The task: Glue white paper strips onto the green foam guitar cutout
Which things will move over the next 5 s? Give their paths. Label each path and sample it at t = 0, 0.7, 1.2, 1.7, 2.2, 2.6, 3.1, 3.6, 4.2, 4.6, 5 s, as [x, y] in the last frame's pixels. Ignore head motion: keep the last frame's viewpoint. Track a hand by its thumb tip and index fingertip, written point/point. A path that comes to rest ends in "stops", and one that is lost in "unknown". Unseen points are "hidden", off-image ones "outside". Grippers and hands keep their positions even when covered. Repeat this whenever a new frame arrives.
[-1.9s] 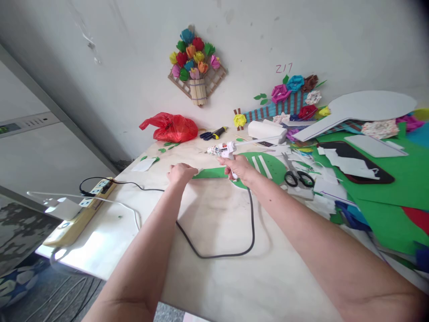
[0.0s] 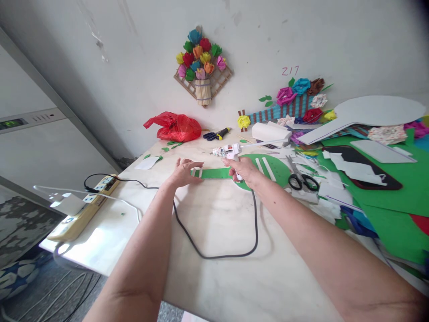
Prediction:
white hot glue gun: [230, 152] [239, 139] [263, 122] [259, 123] [257, 124] [244, 135] [236, 142] [237, 141] [236, 143] stops
short white paper strip: hidden hidden hidden hidden [220, 177] [215, 184] [214, 184] [215, 185] [214, 186] [211, 177] [208, 174]
left hand: [202, 180]/[205, 166] [202, 171]/[203, 160] [264, 192]/[260, 192] [285, 207]/[280, 204] [220, 181]/[216, 184] [210, 184]/[210, 175] [214, 192]/[216, 180] [215, 193]/[218, 182] [208, 195]/[216, 182] [206, 186]/[210, 174] [204, 180]/[207, 170]
right hand: [221, 159]/[226, 166] [230, 147]/[233, 155] [252, 130]/[254, 138] [250, 133]/[255, 140] [247, 132]/[251, 140] [235, 144]/[239, 151] [229, 151]/[234, 158] [228, 151]/[234, 158] [228, 152]/[234, 159] stops

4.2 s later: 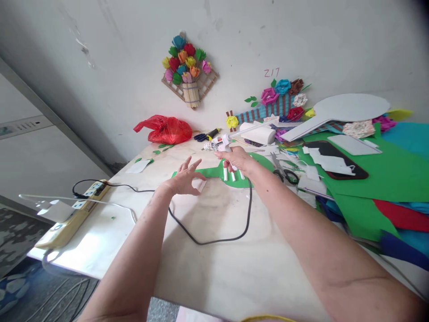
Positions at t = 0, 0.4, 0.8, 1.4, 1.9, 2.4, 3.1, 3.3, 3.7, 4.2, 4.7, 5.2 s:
white hot glue gun: [221, 143] [220, 144] [220, 145] [221, 145] [223, 144] [226, 140] [247, 118] [246, 119] [246, 119] [243, 119] [233, 129] [228, 135]
short white paper strip: [202, 185] [199, 177] [196, 174] stops
short white paper strip: hidden hidden hidden hidden hidden hidden hidden hidden hidden [222, 179] [214, 186] [214, 186]
left hand: [197, 194]/[205, 181] [195, 186]/[199, 174] [194, 180]/[197, 170] [195, 180]/[197, 170] [197, 182]/[199, 168] [192, 175]/[196, 161] [258, 185]/[256, 185] [268, 191]/[262, 187] [264, 185]/[261, 187] [221, 178]/[218, 180] [204, 178]/[206, 176] [204, 177]/[202, 177]
right hand: [213, 152]/[220, 158] [213, 153]/[220, 159] [213, 155]/[220, 160] [214, 154]/[221, 160] [215, 153]/[221, 159] [219, 149]/[224, 154] [237, 125]/[240, 136] [236, 126]/[240, 136] [235, 126]/[239, 136] [232, 127]/[234, 137] [222, 138]/[226, 145] [219, 142]/[224, 149]

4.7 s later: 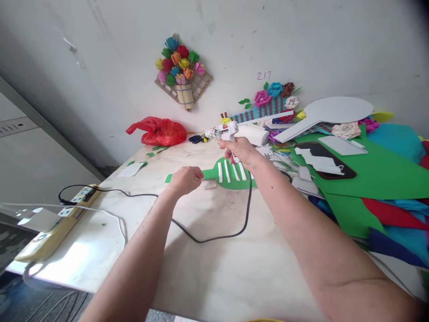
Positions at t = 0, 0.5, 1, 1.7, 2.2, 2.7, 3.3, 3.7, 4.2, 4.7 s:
white hot glue gun: [227, 131] [222, 137] [216, 141] [205, 159] [206, 157] [205, 155] [215, 144] [216, 144] [216, 144] [220, 141]
short white paper strip: [210, 186] [210, 186] [210, 186] [210, 186] [210, 186] [210, 186] [211, 186] [209, 185] [196, 175] [202, 172]
left hand: [199, 181]/[201, 179] [198, 180]/[197, 180] [198, 190]/[199, 189] [154, 172]/[154, 170] [147, 176]/[143, 171] [169, 169]/[169, 168] [211, 184]/[209, 184] [210, 188]/[210, 188] [202, 170]/[198, 165] [204, 169]/[203, 164]
right hand: [216, 140]/[221, 148] [213, 144]/[219, 152] [209, 152]/[213, 157] [197, 166]/[202, 169] [196, 164]/[203, 168] [197, 162]/[200, 166] [206, 151]/[209, 155] [207, 151]/[209, 153] [208, 150]/[210, 154] [210, 149]/[213, 151]

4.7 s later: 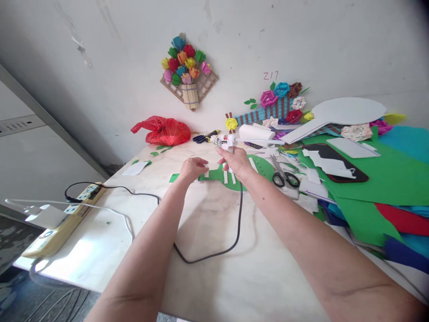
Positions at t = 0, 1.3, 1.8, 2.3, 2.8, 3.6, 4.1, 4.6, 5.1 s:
white hot glue gun: [226, 141] [227, 143] [226, 143] [226, 143] [226, 143] [227, 142] [231, 139] [224, 154] [218, 168]
left hand: [209, 169]/[208, 164] [209, 180]/[212, 168] [209, 180]/[210, 169] [205, 181]/[208, 170] [207, 181]/[208, 170] [175, 147]/[178, 152] [171, 151]/[173, 153] [158, 162]/[160, 163] [162, 170]/[163, 173]

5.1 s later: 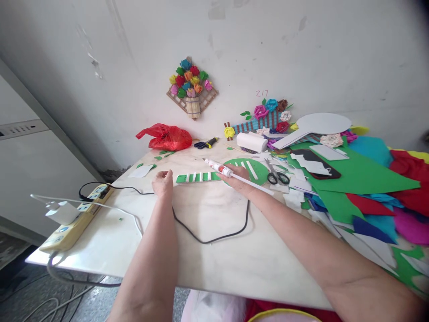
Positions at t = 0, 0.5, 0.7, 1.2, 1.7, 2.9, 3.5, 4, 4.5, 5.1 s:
white hot glue gun: [221, 169] [208, 196] [207, 200] stops
black-handled scissors: [276, 174] [276, 174] [276, 174] [276, 174] [276, 174] [281, 165] [241, 164] [233, 166] stops
left hand: [170, 171]/[170, 174] [172, 171]/[171, 174] [176, 172]/[174, 173] [184, 173]/[181, 177] [185, 170]/[181, 173] [188, 175]/[184, 178] [187, 175]/[183, 177] [189, 174]/[190, 173] [189, 174]/[191, 174] [195, 177]/[193, 177]
right hand: [219, 174]/[222, 170] [214, 198]/[211, 192] [216, 201]/[211, 197] [218, 195]/[211, 192] [272, 166]/[270, 163] [272, 167]/[278, 167] [233, 165]/[235, 165] [224, 169]/[229, 169] stops

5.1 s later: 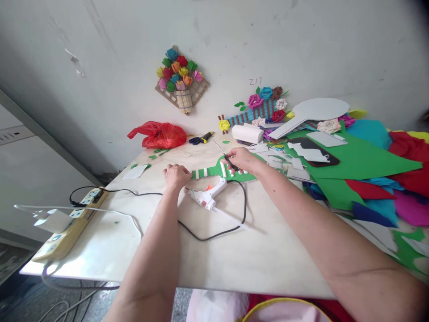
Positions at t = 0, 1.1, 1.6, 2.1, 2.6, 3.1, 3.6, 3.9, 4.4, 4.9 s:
black-handled scissors: [227, 158] [214, 163] stops
short white paper strip: hidden [195, 165] [198, 163] [200, 165] [201, 166] [201, 167] [199, 167] [195, 163] [185, 160] [193, 158]
left hand: [191, 174]/[188, 175] [197, 164]/[196, 164] [198, 166]/[197, 164] [201, 169]/[201, 166] [203, 170]/[203, 167] [203, 170]/[204, 168] [202, 168]/[202, 169] [197, 165]/[196, 165] [187, 160]/[185, 160] [189, 162]/[189, 159]
right hand: [218, 162]/[223, 162] [215, 178]/[216, 165] [216, 176]/[216, 165] [216, 181]/[216, 166] [217, 181]/[216, 167] [216, 181]/[215, 172] [216, 177]/[216, 172] [216, 175]/[219, 168] [214, 175]/[217, 174] [212, 176]/[216, 171]

